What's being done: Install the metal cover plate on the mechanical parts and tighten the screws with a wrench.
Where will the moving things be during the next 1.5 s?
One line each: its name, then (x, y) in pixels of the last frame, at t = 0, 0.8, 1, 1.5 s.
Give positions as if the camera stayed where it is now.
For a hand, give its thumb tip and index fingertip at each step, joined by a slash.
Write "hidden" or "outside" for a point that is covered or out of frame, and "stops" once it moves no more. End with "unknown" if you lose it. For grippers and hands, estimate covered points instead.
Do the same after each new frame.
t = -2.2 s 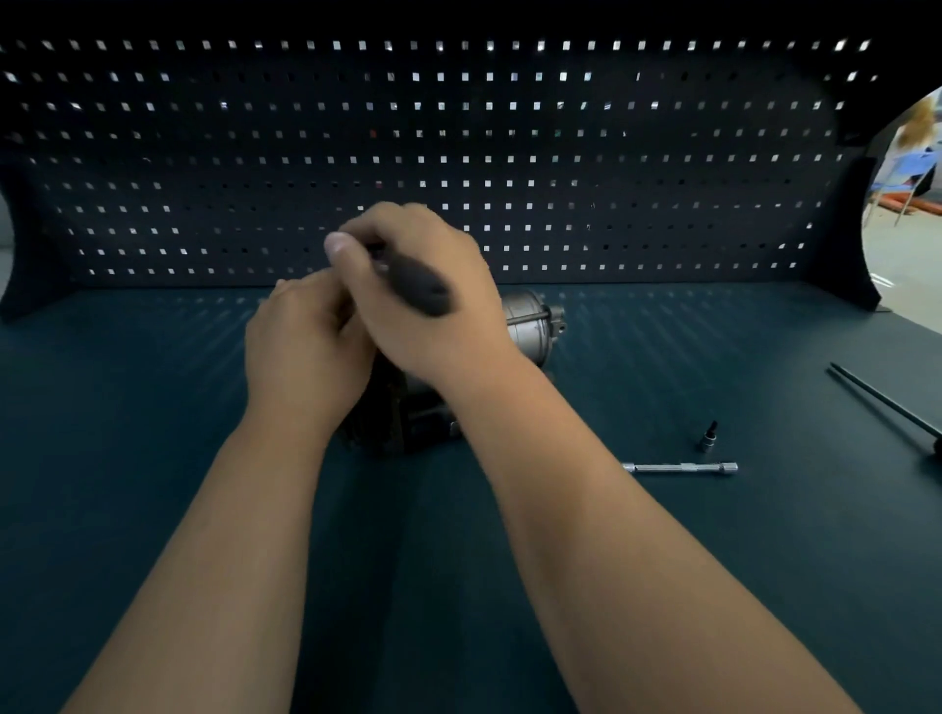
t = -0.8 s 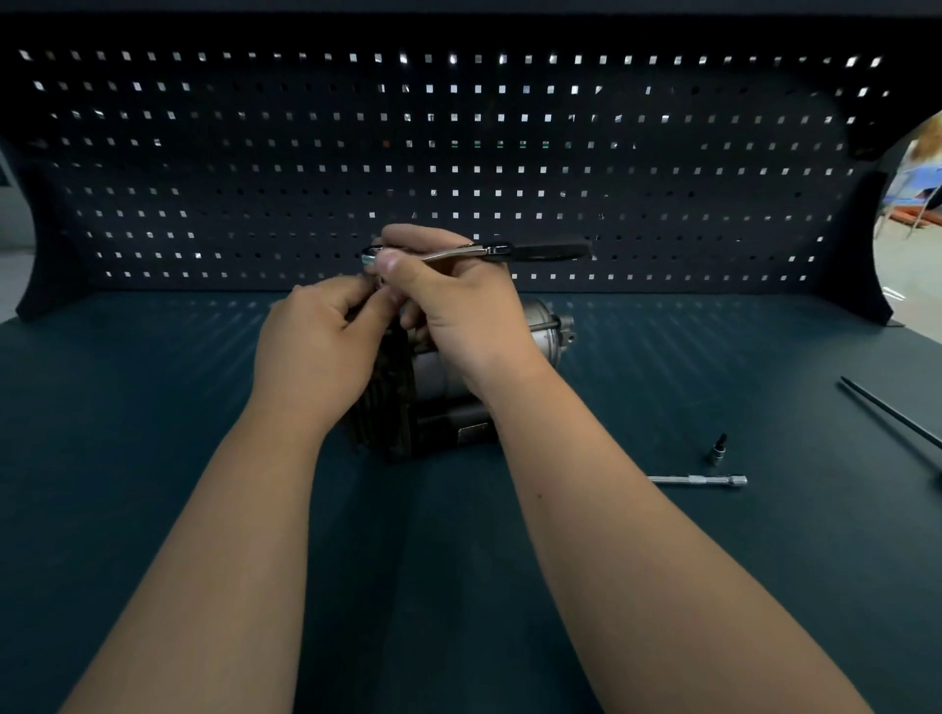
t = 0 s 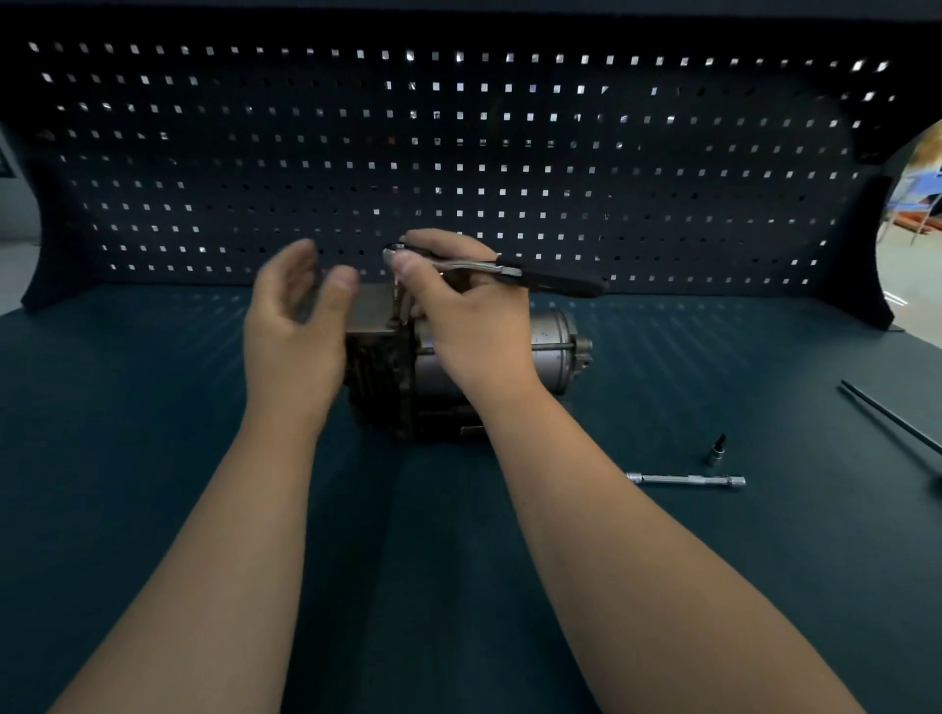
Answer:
ratchet wrench with black handle: (497, 271) (445, 227) (428, 233) (436, 241)
metal compressor assembly with cover plate: (453, 371) (424, 340) stops
left hand: (348, 267)/(328, 242) (429, 337)/(371, 268) (425, 327)/(368, 268) (424, 327)/(373, 273)
right hand: (395, 254)/(402, 242) (349, 236)/(347, 220) (338, 237)/(331, 218) (347, 242)/(336, 217)

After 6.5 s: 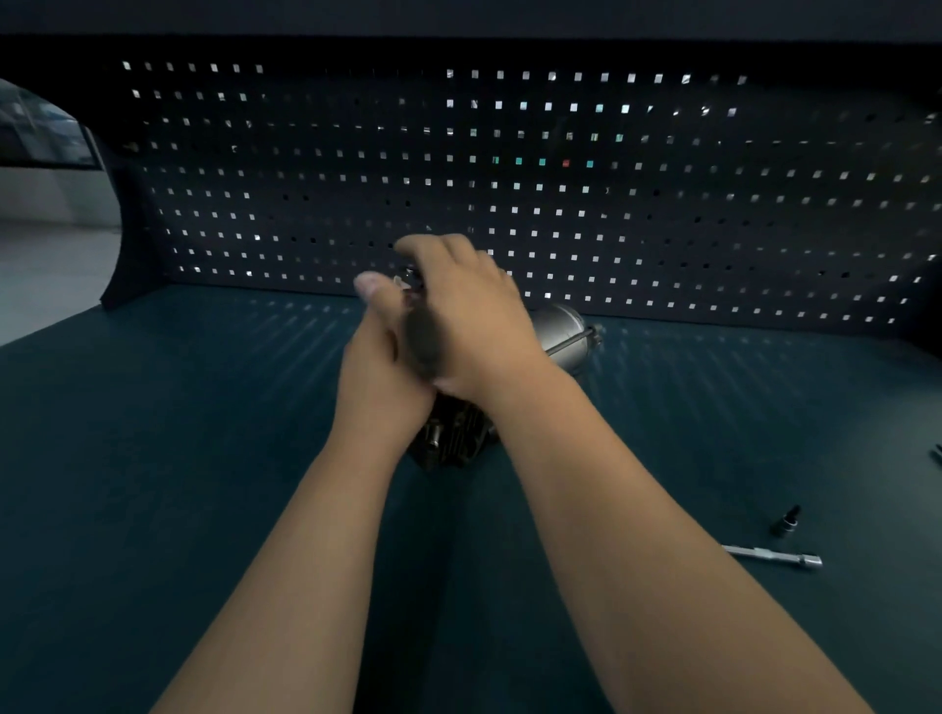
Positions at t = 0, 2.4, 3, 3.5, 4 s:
ratchet wrench with black handle: (418, 315) (486, 286) (405, 280) (412, 345) (401, 283)
left hand: (423, 302)/(435, 311) (411, 296)/(427, 325) (403, 299)/(423, 330) (413, 300)/(431, 304) (401, 305)/(422, 331)
right hand: (358, 272)/(393, 240) (406, 303)/(433, 284) (411, 290)/(432, 281) (361, 287)/(426, 300) (421, 288)/(425, 272)

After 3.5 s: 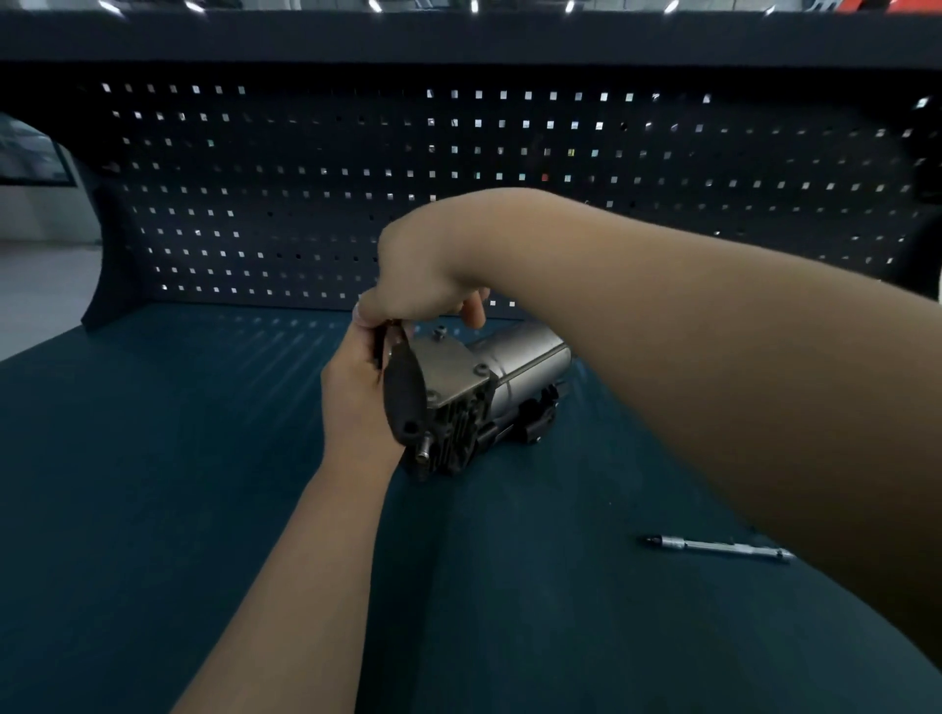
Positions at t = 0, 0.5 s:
ratchet wrench with black handle: (400, 361) (388, 301)
left hand: (400, 317)/(418, 321) (389, 322)/(410, 347)
right hand: (350, 307)/(413, 317) (408, 305)/(411, 290)

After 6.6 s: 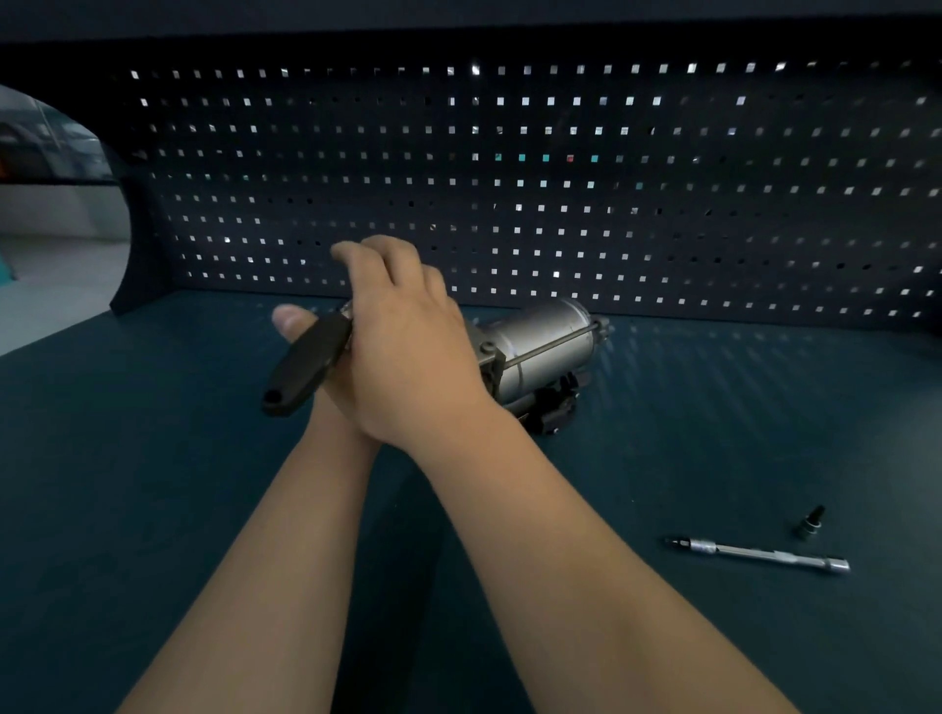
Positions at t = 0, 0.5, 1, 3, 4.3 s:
ratchet wrench with black handle: (324, 339) (473, 282) (375, 305) (452, 292) (453, 289)
right hand: (282, 307)/(341, 239) (414, 259)/(452, 236) (345, 283)/(355, 250) (384, 266)/(425, 223) (404, 293)/(383, 264)

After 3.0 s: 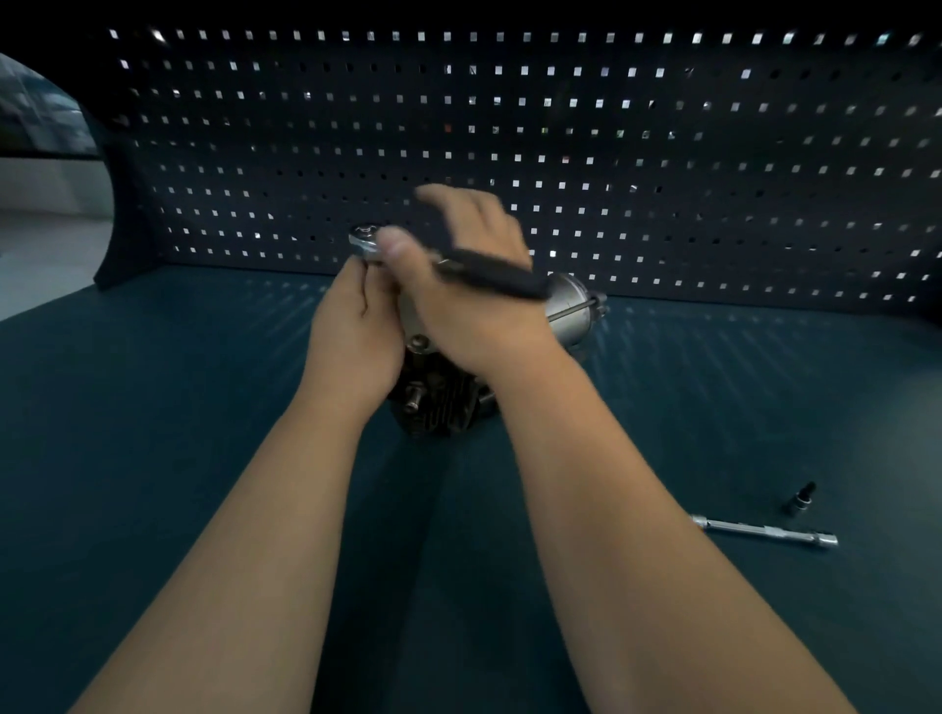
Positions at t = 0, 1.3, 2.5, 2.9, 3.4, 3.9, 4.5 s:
ratchet wrench with black handle: (446, 261) (448, 258) (429, 254) (527, 241) (509, 235) (498, 249) (514, 242)
left hand: (380, 251)/(412, 271) (379, 253)/(412, 279) (393, 297)/(402, 289) (411, 270)/(379, 253) (379, 311)/(378, 257) (397, 284)/(415, 274) (430, 267)/(427, 256)
right hand: (375, 230)/(418, 189) (396, 261)/(374, 231) (381, 241)/(365, 224) (472, 218)/(458, 199) (450, 218)/(434, 198) (440, 243)/(416, 230) (456, 231)/(436, 208)

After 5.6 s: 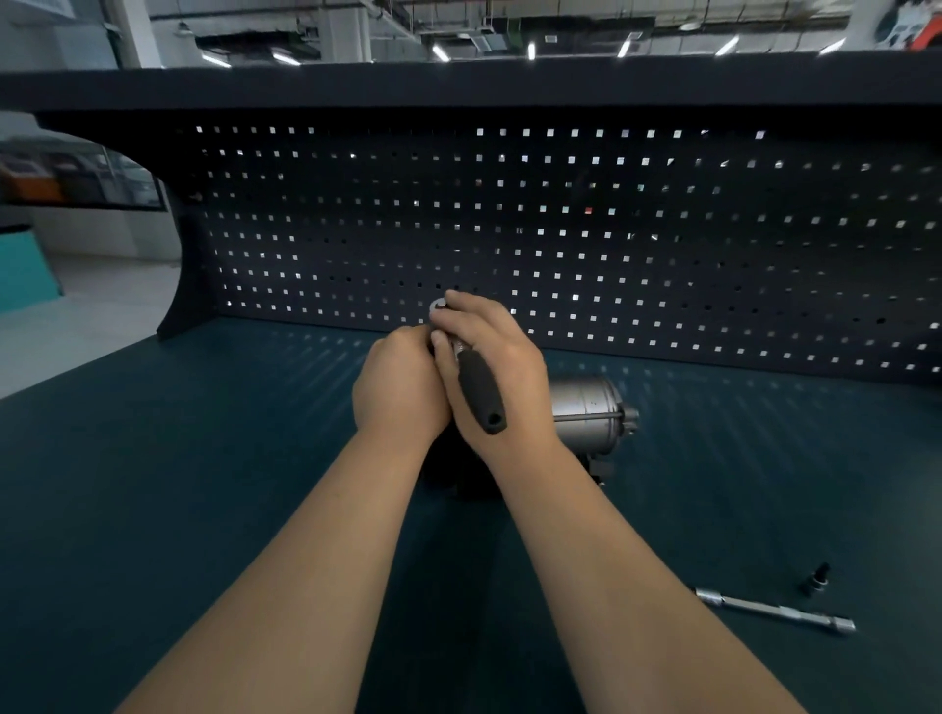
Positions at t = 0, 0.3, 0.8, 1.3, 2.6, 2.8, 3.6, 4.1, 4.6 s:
ratchet wrench with black handle: (468, 362) (472, 357) (532, 306) (463, 343) (467, 303) (456, 304) (454, 360) (446, 307) (451, 305)
left hand: (432, 338)/(447, 363) (440, 336)/(452, 361) (456, 332)/(460, 345) (433, 343)/(446, 358) (452, 322)/(446, 348) (451, 323)/(445, 355) (445, 287)/(449, 324) (447, 324)/(444, 356) (458, 322)/(449, 368)
right hand: (444, 337)/(436, 316) (442, 330)/(439, 310) (492, 305)/(463, 290) (427, 325)/(439, 297) (470, 307)/(471, 308) (462, 301)/(486, 304) (444, 314)/(475, 328) (458, 326)/(464, 311) (451, 320)/(482, 316)

